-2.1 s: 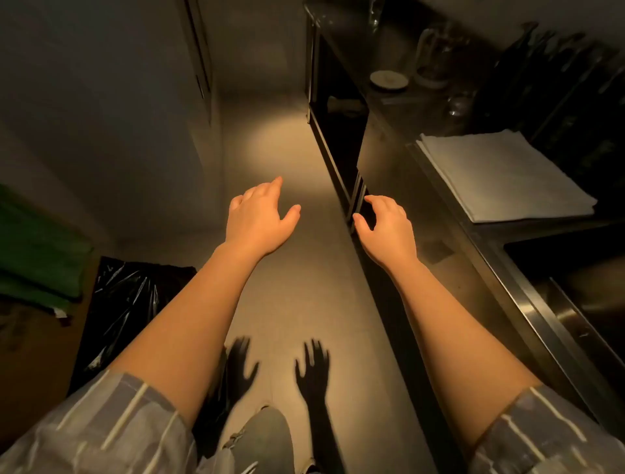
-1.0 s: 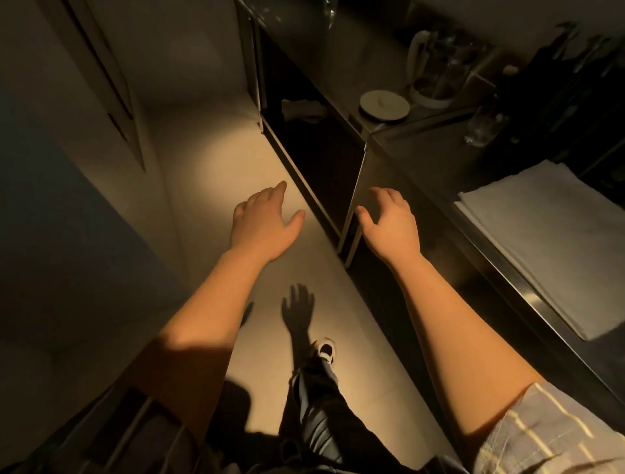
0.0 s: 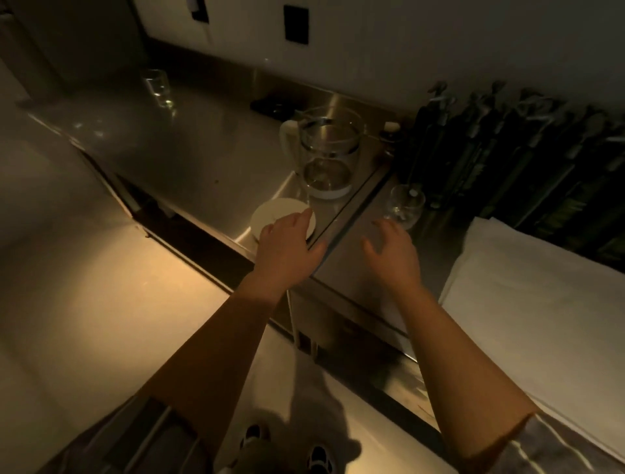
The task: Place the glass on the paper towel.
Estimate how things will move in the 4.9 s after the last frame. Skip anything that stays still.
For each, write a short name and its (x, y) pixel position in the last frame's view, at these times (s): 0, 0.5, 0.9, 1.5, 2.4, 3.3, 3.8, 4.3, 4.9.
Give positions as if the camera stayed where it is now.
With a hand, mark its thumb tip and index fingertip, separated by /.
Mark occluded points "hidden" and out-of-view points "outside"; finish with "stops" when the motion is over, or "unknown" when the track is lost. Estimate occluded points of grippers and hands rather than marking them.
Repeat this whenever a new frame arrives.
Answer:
short clear drinking glass: (404, 205) (404, 205) (404, 205) (404, 205) (404, 205) (402, 208) (414, 208) (492, 242) outside
left hand: (324, 234)/(309, 204) (335, 201)/(332, 177) (349, 196)/(349, 172) (354, 197)/(353, 172) (383, 207)/(381, 181) (395, 214)/(397, 192) (404, 221)/(412, 184) (489, 260)/(502, 203) outside
right hand: (364, 239)/(375, 219) (374, 211)/(389, 198) (387, 213)/(404, 205) (393, 217)/(413, 208) (398, 213)/(419, 205) (388, 204)/(415, 190) (398, 202)/(434, 196) (498, 247)/(523, 247) outside

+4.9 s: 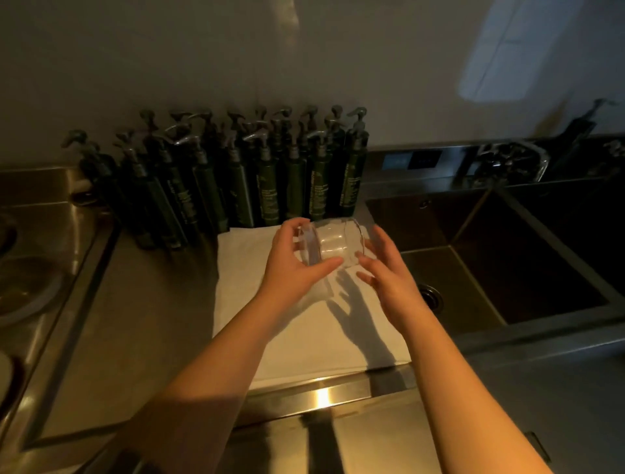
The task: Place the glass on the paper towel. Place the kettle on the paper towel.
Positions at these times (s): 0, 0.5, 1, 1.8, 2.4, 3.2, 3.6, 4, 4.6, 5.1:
short clear drinking glass: (332, 242) (343, 240) (344, 235) (349, 240) stops
glass kettle with cream handle: (19, 269) (19, 269) (19, 269) (19, 269) (19, 269) (19, 269) (19, 269) (19, 269) (18, 260) (27, 259)
left hand: (343, 257)/(313, 220) (348, 252)/(343, 207) (349, 243)/(340, 205) (348, 246)/(332, 217) (342, 245)/(321, 213) (197, 286)/(171, 265) (40, 322)/(34, 308) outside outside outside
right hand: (357, 257)/(370, 225) (338, 245)/(353, 218) (348, 241)/(351, 229) (350, 239)/(361, 221) (349, 239)/(359, 221) (217, 280)/(224, 254) (79, 312)/(95, 280) outside outside/(19, 246) outside/(9, 244)

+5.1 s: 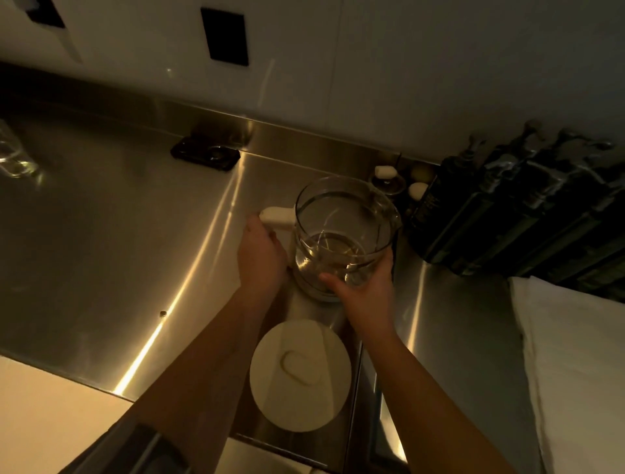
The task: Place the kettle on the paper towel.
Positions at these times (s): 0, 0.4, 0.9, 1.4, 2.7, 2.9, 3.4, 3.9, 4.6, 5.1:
glass kettle with cream handle: (341, 237) (386, 240) (526, 313) outside (622, 293) (624, 313) outside outside outside outside
left hand: (271, 230)/(263, 216) (317, 218)/(310, 193) (490, 269)/(489, 239) outside outside outside/(624, 306) outside (605, 345)/(590, 301) outside outside
right hand: (318, 277)/(379, 236) (368, 283)/(420, 249) (542, 369)/(577, 345) outside outside outside outside outside outside outside

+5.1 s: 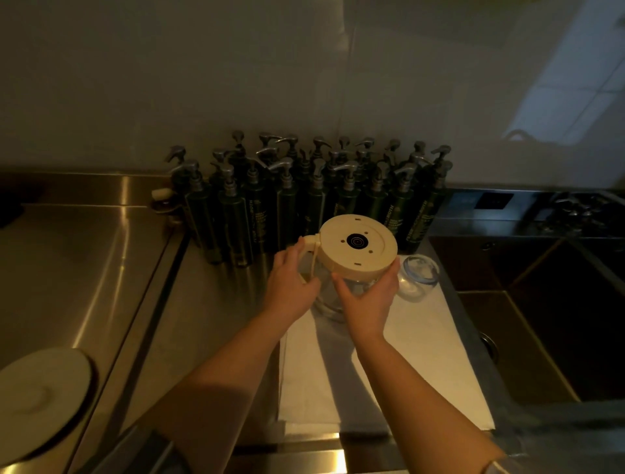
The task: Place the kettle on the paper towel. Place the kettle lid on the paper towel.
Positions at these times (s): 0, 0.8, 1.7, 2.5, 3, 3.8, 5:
round cream kettle lid: (35, 403) (35, 403) (48, 396) (82, 369) (201, 368) (354, 364) (345, 360)
left hand: (321, 272)/(301, 235) (281, 319)/(255, 289) (7, 436)/outside (59, 422)/(20, 362) (184, 432)/(167, 351) (378, 419)/(342, 346) (367, 400)/(337, 340)
right hand: (332, 273)/(393, 253) (307, 326)/(323, 298) (14, 418)/(49, 370) (46, 382)/(71, 355) (184, 380)/(207, 354) (362, 375)/(364, 351) (355, 366)/(349, 342)

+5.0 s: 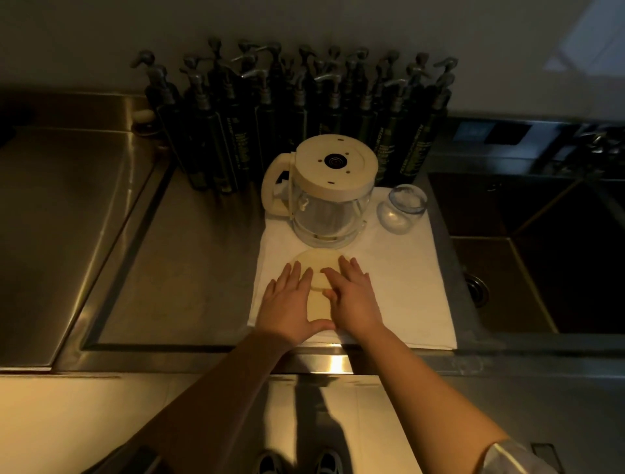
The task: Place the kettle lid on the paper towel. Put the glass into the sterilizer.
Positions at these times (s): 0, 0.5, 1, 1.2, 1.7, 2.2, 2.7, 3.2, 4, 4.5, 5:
left hand: (334, 316)/(311, 262) (344, 290)/(318, 256) (347, 300)/(320, 268) (336, 316)/(309, 282) (325, 347)/(299, 309) (352, 347)/(321, 308) (351, 350)/(319, 309) (354, 349)/(323, 308) (348, 340)/(322, 300) (377, 291)/(350, 257) (423, 229)/(395, 198)
right hand: (327, 287)/(324, 266) (373, 280)/(375, 258) (387, 298)/(392, 274) (381, 314)/(387, 289) (375, 349)/(382, 320) (396, 351)/(401, 321) (395, 354)/(399, 324) (397, 355)/(400, 326) (391, 344)/(399, 316) (412, 299)/(418, 275) (439, 232)/(441, 214)

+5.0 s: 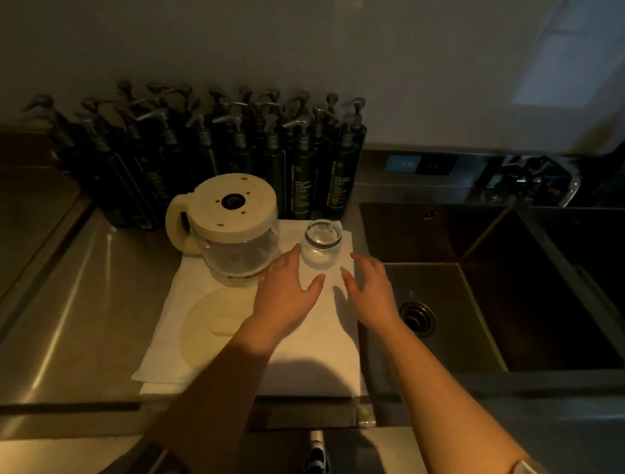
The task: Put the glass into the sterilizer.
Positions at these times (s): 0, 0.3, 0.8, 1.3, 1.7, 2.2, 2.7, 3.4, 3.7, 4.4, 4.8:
short clear drinking glass: (321, 243) (321, 243) (325, 240) (324, 248) (321, 265) (226, 334) outside outside outside hidden hidden
left hand: (322, 269)/(298, 237) (335, 265)/(311, 222) (333, 254)/(310, 217) (333, 263)/(312, 227) (332, 289)/(304, 238) (247, 369)/(199, 306) outside outside outside unknown
right hand: (344, 270)/(350, 251) (336, 252)/(348, 229) (317, 248)/(326, 222) (315, 260)/(328, 226) (311, 284)/(325, 241) (247, 318)/(270, 297) outside outside outside unknown

